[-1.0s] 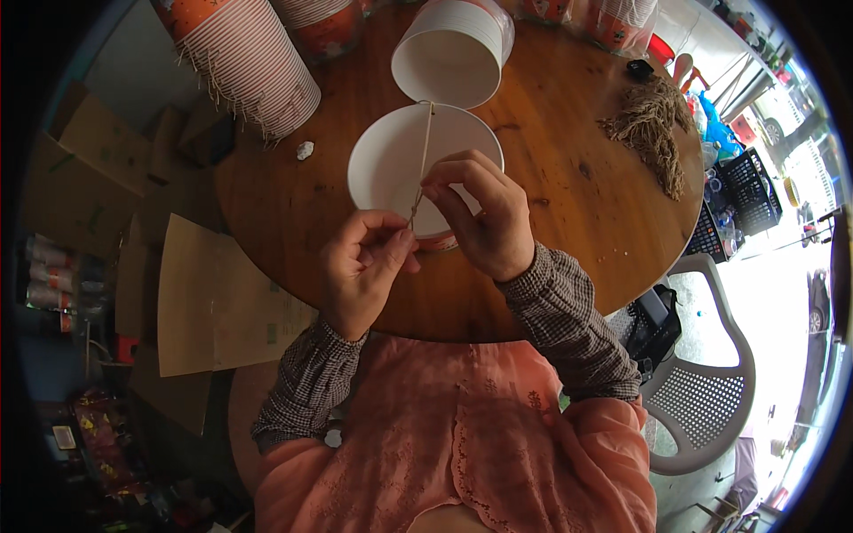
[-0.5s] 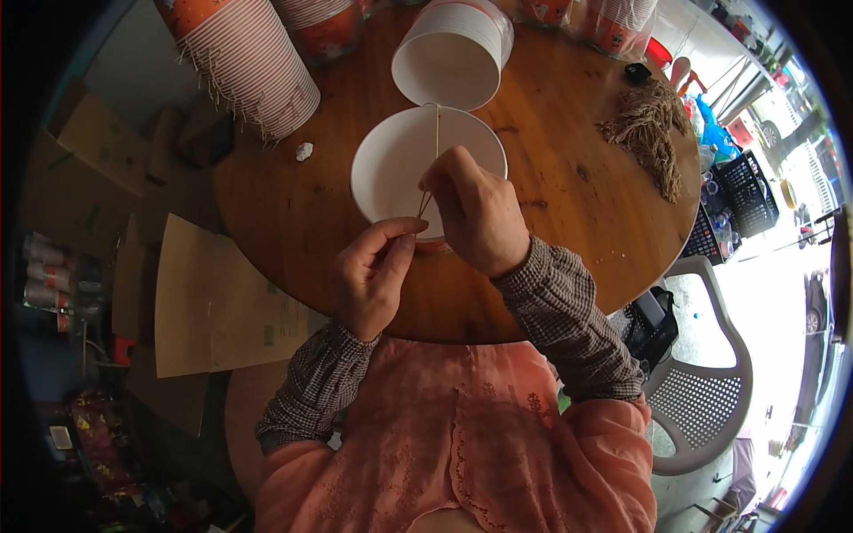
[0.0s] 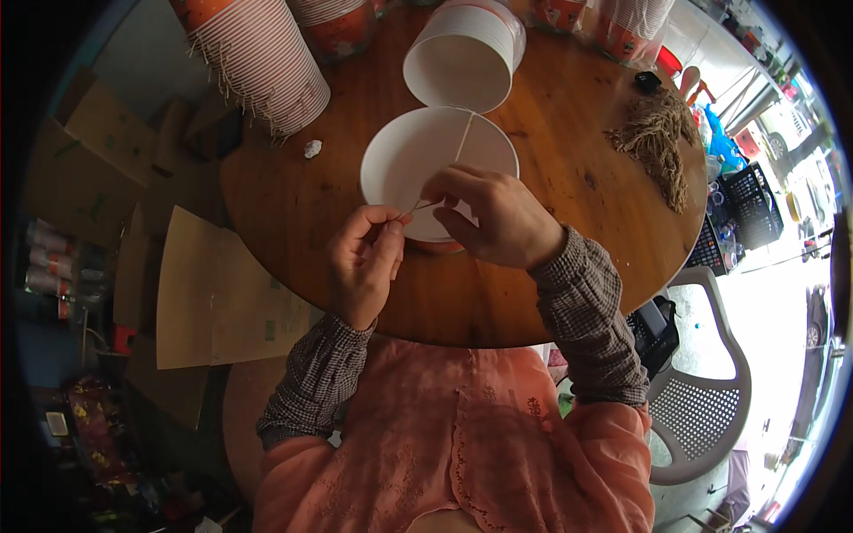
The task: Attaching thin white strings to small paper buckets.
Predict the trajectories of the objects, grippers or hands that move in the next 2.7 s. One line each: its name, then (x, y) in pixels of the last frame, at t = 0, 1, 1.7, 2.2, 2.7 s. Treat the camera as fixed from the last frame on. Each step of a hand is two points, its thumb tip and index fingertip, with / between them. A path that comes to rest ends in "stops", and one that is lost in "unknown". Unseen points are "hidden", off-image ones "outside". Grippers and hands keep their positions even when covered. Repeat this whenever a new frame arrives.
thin white string: (457, 159) (479, 159) (503, 176) (485, 158) (488, 180)
orange paper bucket with white interior: (439, 177) (444, 176) (444, 167) (445, 161) (444, 142)
left hand: (398, 226)/(408, 220) (414, 219)/(407, 218) (432, 225)/(428, 220) (425, 215)/(423, 206) (425, 196)/(418, 188)
right hand: (444, 209)/(440, 197) (522, 140)/(522, 135) (523, 137)/(531, 136) (513, 133)/(513, 122) (513, 175)/(509, 160)

